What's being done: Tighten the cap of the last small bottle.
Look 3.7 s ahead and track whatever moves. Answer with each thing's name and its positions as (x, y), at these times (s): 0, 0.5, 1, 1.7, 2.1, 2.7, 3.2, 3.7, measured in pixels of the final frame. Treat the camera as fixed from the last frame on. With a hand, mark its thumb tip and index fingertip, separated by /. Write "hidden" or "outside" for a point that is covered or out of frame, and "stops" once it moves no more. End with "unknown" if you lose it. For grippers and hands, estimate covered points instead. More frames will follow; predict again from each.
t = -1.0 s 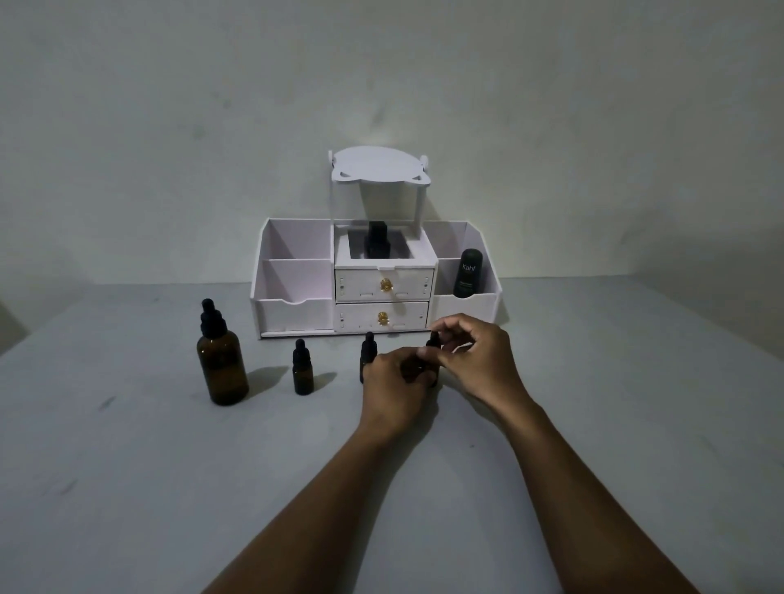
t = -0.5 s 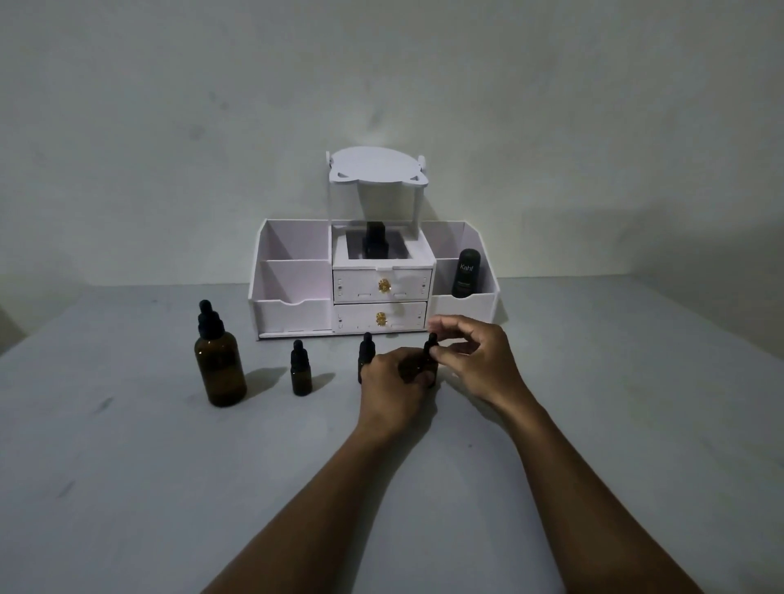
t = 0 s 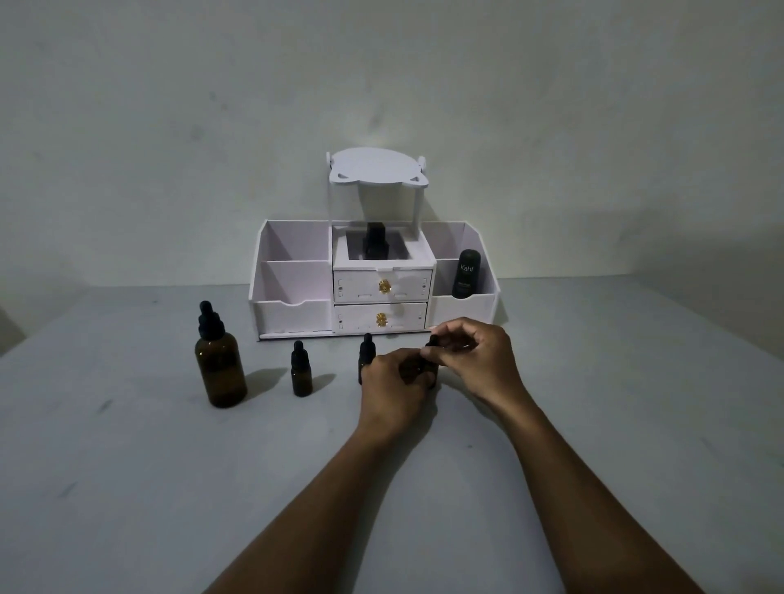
left hand: (429, 370)/(435, 351) (429, 371)/(435, 353) (428, 372)/(435, 354) (228, 340)/(222, 324) (211, 378)/(199, 329) (215, 376)/(209, 340) stops
right hand: (424, 350)/(431, 334) (423, 348)/(437, 331) (424, 353)/(431, 339) (353, 302)/(353, 289) (203, 318)/(194, 284) (205, 320)/(201, 295) (187, 324)/(201, 296) (207, 319)/(203, 291)

